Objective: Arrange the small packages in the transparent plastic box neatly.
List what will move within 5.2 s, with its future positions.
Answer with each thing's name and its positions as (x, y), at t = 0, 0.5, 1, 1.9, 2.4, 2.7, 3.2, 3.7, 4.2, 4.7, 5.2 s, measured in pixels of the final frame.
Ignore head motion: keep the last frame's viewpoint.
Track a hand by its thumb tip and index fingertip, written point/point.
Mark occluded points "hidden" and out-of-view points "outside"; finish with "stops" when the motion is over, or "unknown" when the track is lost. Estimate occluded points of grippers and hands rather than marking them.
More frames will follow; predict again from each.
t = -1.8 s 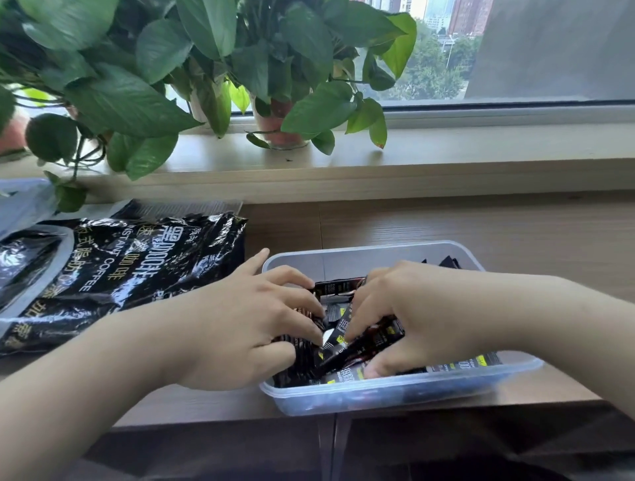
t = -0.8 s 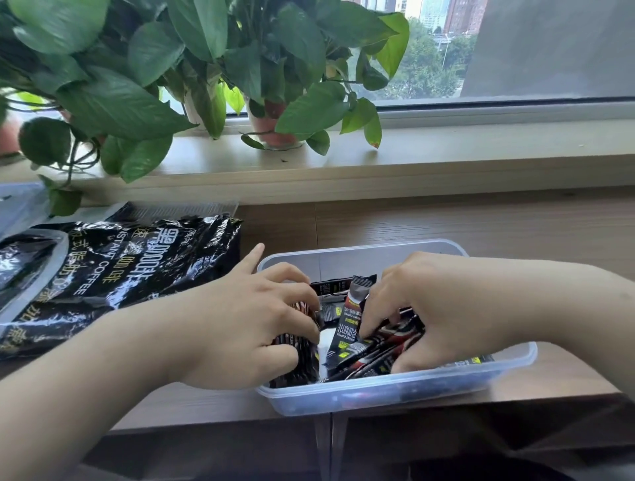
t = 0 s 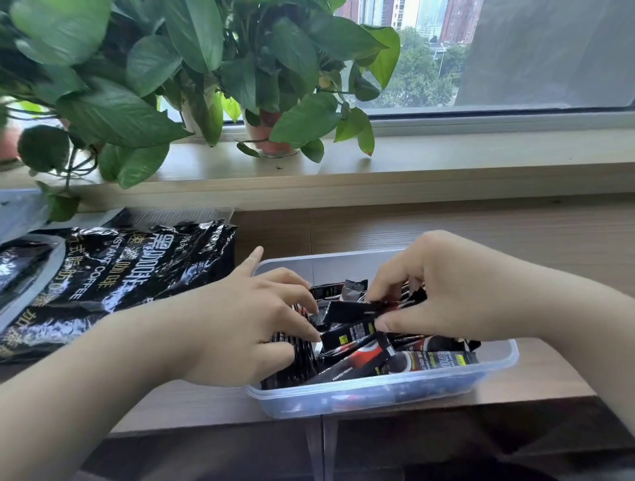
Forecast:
bunch of black coffee sachets: (372, 319) (378, 267) (373, 278) (360, 252) (359, 258) (420, 249) (428, 250) (424, 255) (429, 249) (435, 247) (405, 242)
pair of black coffee sachets: (339, 320) (339, 320) (339, 320) (339, 320) (339, 320) (339, 320) (350, 305) (352, 305) (372, 300) (349, 253) (321, 235)
left hand: (287, 344)/(326, 343) (281, 342)/(327, 335) (307, 329)/(314, 330) (324, 265)/(331, 236) (325, 262)/(324, 239) (326, 286)/(319, 292) (352, 320)/(339, 293) (333, 290)/(341, 296) (372, 298)/(361, 296) (347, 244)/(343, 229) (309, 235)/(302, 203)
right hand: (372, 322)/(364, 312) (382, 276)/(375, 272) (369, 287)/(366, 274) (394, 245)/(386, 231) (383, 255)/(363, 239) (441, 242)/(426, 236) (450, 245)/(439, 239) (444, 245)/(430, 233) (454, 244)/(439, 227) (459, 242)/(450, 226) (425, 238)/(422, 214)

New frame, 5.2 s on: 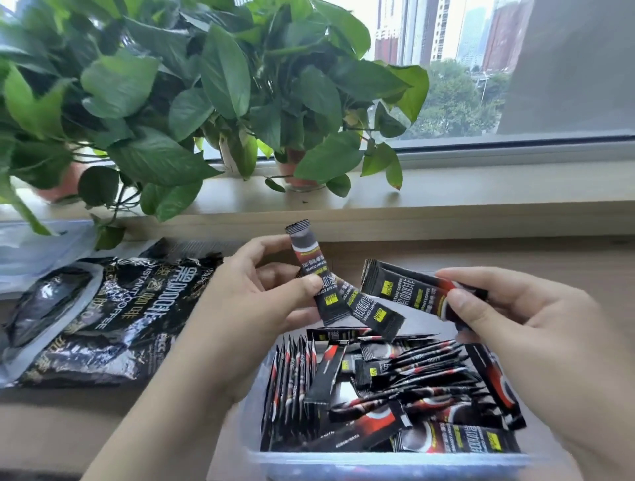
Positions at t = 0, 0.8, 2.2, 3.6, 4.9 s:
bunch of black coffee sachets: (422, 294) (409, 277) (366, 312) (363, 313) (360, 303)
pair of black coffee sachets: (327, 283) (285, 276) (356, 299) (362, 314) (360, 304)
left hand: (318, 279)/(312, 245) (300, 283)/(300, 274) (329, 259)/(350, 294) (364, 320)/(328, 352) (335, 307)/(350, 282)
right hand: (445, 289)/(439, 264) (437, 292)/(437, 291) (398, 286)/(389, 265) (378, 321)/(370, 290) (395, 293)/(377, 274)

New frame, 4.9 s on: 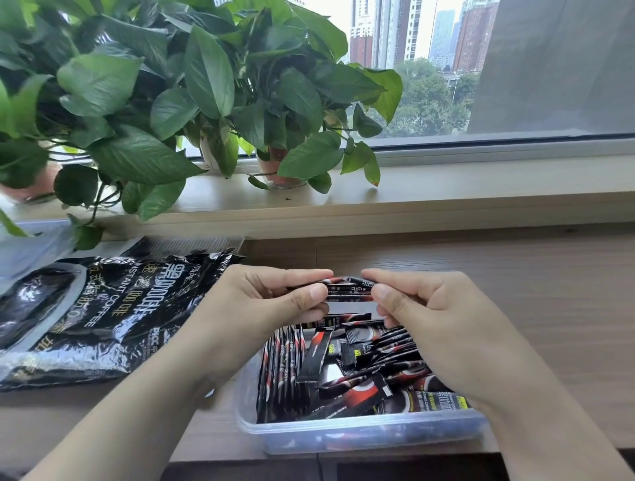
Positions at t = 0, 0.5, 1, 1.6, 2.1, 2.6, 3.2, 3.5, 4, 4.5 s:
transparent plastic box: (362, 371) (362, 371) (362, 371) (362, 371) (362, 371) (362, 371) (362, 371) (362, 371) (359, 358) (353, 358)
bunch of black coffee sachets: (345, 290) (349, 297) (347, 296) (357, 316) (388, 298) (389, 305) (390, 307) (391, 306) (345, 344) (323, 356)
pair of black coffee sachets: (345, 290) (349, 297) (347, 296) (357, 316) (388, 296) (389, 302) (390, 305) (392, 303) (345, 341) (323, 356)
black and red coffee sachet: (315, 356) (315, 356) (315, 356) (315, 356) (315, 356) (307, 365) (309, 375) (304, 376) hidden hidden
left hand: (323, 294)/(335, 272) (319, 296)/(331, 288) (327, 307)/(331, 289) (328, 311)/(335, 302) (301, 312)/(320, 326) (314, 366)/(319, 362) (290, 377)/(316, 384) (290, 371)/(315, 379) (294, 367)/(327, 372) (281, 361)/(323, 360)
right hand: (376, 280)/(359, 264) (374, 275)/(355, 273) (366, 281)/(356, 265) (358, 316)/(350, 317) (387, 315)/(392, 310) (386, 316)/(393, 313) (389, 318)/(396, 318) (387, 315)/(395, 316) (344, 342)/(352, 342) (309, 354)/(341, 346)

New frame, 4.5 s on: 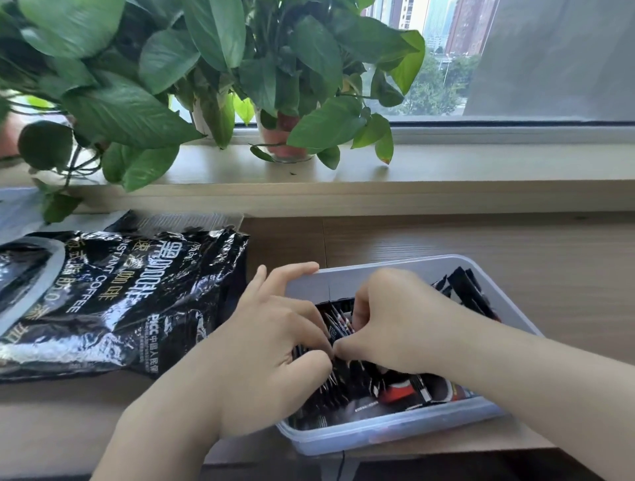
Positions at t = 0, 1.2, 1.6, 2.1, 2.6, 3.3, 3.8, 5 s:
bunch of black coffee sachets: (347, 347) (337, 353) (341, 353) (344, 364) hidden hidden hidden hidden
pair of black coffee sachets: (347, 347) (337, 353) (341, 353) (344, 364) hidden hidden hidden hidden
black and red coffee sachet: hidden hidden hidden hidden hidden (372, 310) (364, 309) (389, 331)
left hand: (311, 355)/(351, 352) (311, 355)/(358, 335) (323, 349)/(351, 352) (322, 353)/(384, 352) (347, 357)/(379, 355) (343, 358)/(387, 357) (343, 358)/(385, 360) (326, 318)/(353, 328)
right hand: (333, 345)/(365, 336) (339, 354)/(347, 349) (341, 365)/(352, 356) (349, 372)/(351, 364) (386, 298)/(371, 292) (375, 310)/(382, 302) (375, 298)/(390, 304) (393, 327)/(404, 339)

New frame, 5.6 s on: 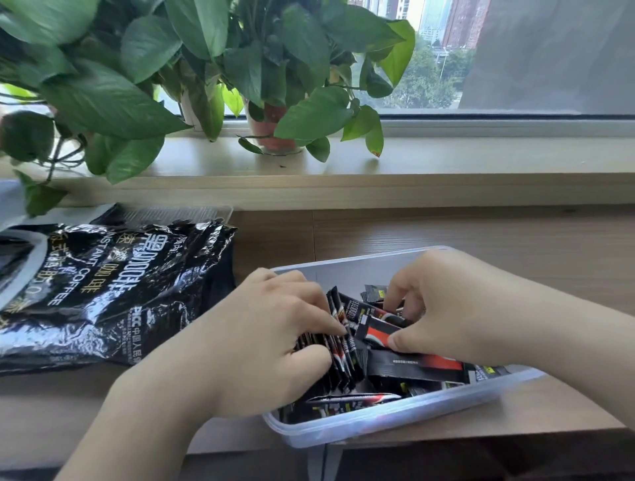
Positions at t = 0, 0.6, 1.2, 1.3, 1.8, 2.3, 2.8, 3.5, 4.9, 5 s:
black and red coffee sachet: (395, 337) (417, 323) (405, 307) (374, 334) (347, 348) hidden hidden hidden hidden hidden
black and red coffee sachet: (417, 366) (417, 366) (417, 366) (417, 366) (417, 366) (413, 369) (416, 307) (352, 345) hidden hidden
left hand: (322, 343)/(357, 337) (333, 353)/(364, 350) (335, 355)/(366, 345) (334, 355)/(365, 350) (323, 351)/(361, 348) (325, 349)/(367, 344) (340, 349)/(371, 340) (327, 353)/(362, 344) (337, 338)/(379, 327) (341, 334)/(390, 321)
right hand: (380, 336)/(381, 312) (412, 319)/(427, 316) (371, 277)/(387, 287) (352, 303)/(368, 314) (337, 331)/(346, 329) (382, 359)/(401, 350) (392, 282)/(400, 295) (344, 332)/(353, 334) (351, 341)/(369, 340) (364, 303)/(378, 309)

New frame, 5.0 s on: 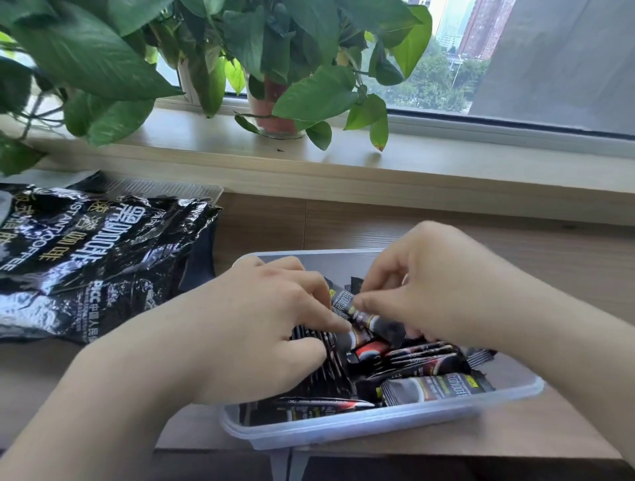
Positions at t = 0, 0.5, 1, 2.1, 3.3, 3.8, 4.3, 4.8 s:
transparent plastic box: (369, 347) (369, 347) (369, 347) (366, 350) (372, 355) (369, 352) (360, 350) (358, 357)
black coffee sachet with yellow label: (365, 315) (374, 317) (357, 333) (335, 344) hidden hidden hidden hidden
left hand: (318, 332)/(375, 323) (328, 333)/(359, 337) (326, 343)/(359, 342) (315, 336)/(356, 330) (326, 342)/(362, 342) (326, 338)/(368, 338) (317, 324)/(358, 329) (301, 324)/(354, 335)
right hand: (348, 301)/(363, 309) (372, 319)/(388, 308) (331, 332)/(355, 324) (328, 340)/(345, 342) (352, 294)/(332, 289) (396, 304)/(371, 279) (395, 397)/(387, 354) (409, 379)/(400, 353)

